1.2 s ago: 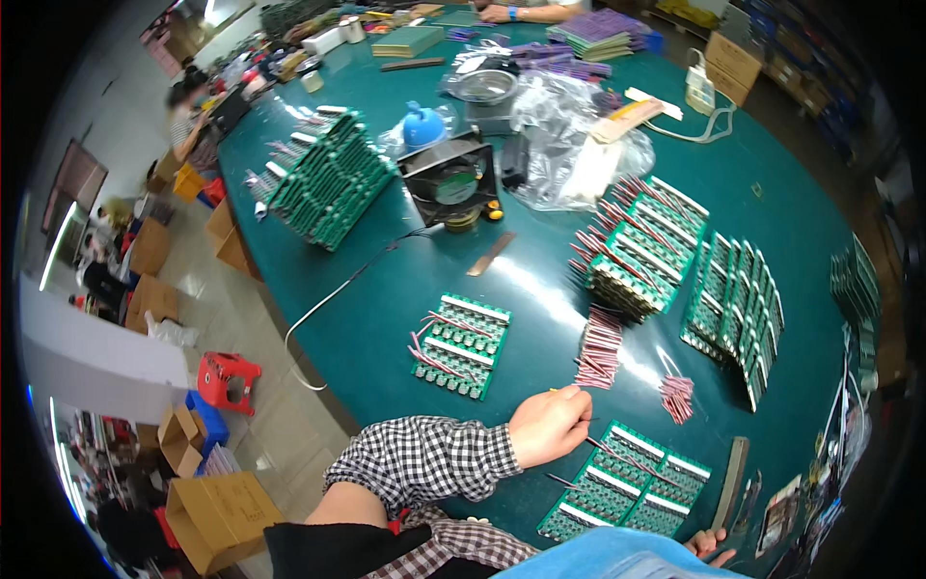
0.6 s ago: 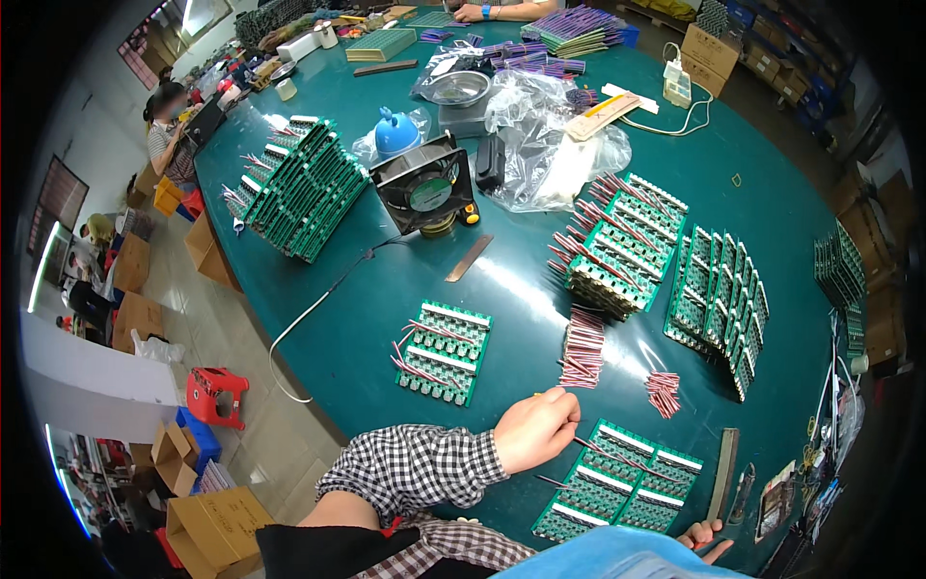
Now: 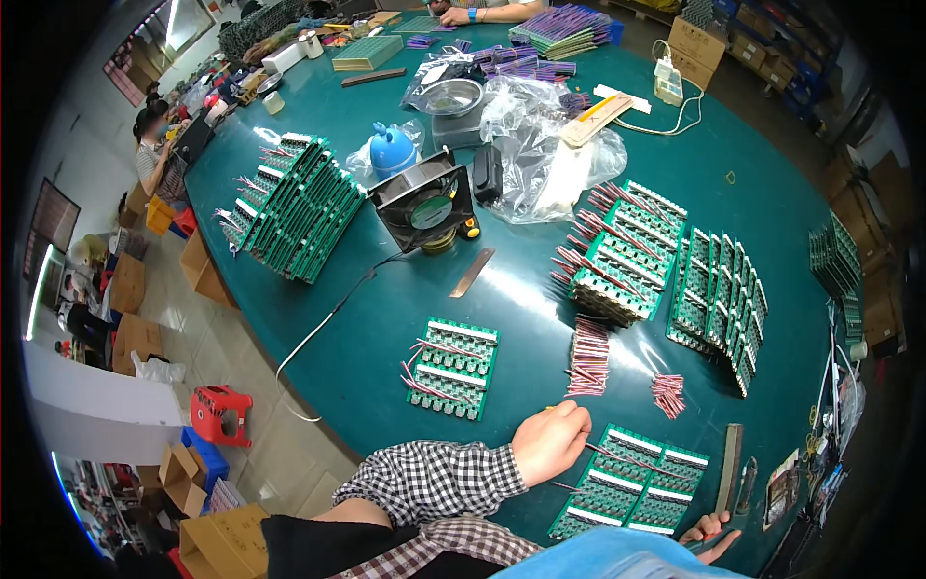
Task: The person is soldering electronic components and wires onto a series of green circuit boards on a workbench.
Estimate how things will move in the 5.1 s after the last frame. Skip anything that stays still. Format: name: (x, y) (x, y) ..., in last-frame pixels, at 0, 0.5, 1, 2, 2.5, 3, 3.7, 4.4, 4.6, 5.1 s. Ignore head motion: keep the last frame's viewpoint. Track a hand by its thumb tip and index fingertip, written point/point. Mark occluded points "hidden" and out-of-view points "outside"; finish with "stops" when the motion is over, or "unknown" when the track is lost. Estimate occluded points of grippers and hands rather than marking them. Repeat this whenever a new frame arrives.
green soldering gun: (738, 515) (738, 517) (738, 519) (733, 553) (715, 564) (697, 566) (672, 567) (658, 569) (653, 569) (646, 571)
short red, white and black wire: hidden hidden hidden (594, 438) (549, 453) hidden hidden (586, 489) stops
left hand: (582, 435)/(583, 429) (582, 434)/(583, 429) (582, 437)/(582, 432) (588, 444)/(588, 437) (533, 456)/(541, 456) (588, 489)/(590, 484) stops
right hand: (737, 528)/(725, 517) (738, 530)/(725, 516) (737, 532)/(725, 519) (729, 569)/(717, 548) outside/(696, 561) outside/(680, 565) outside/(654, 566) outside/(641, 569) outside/(638, 569) outside/(632, 571)

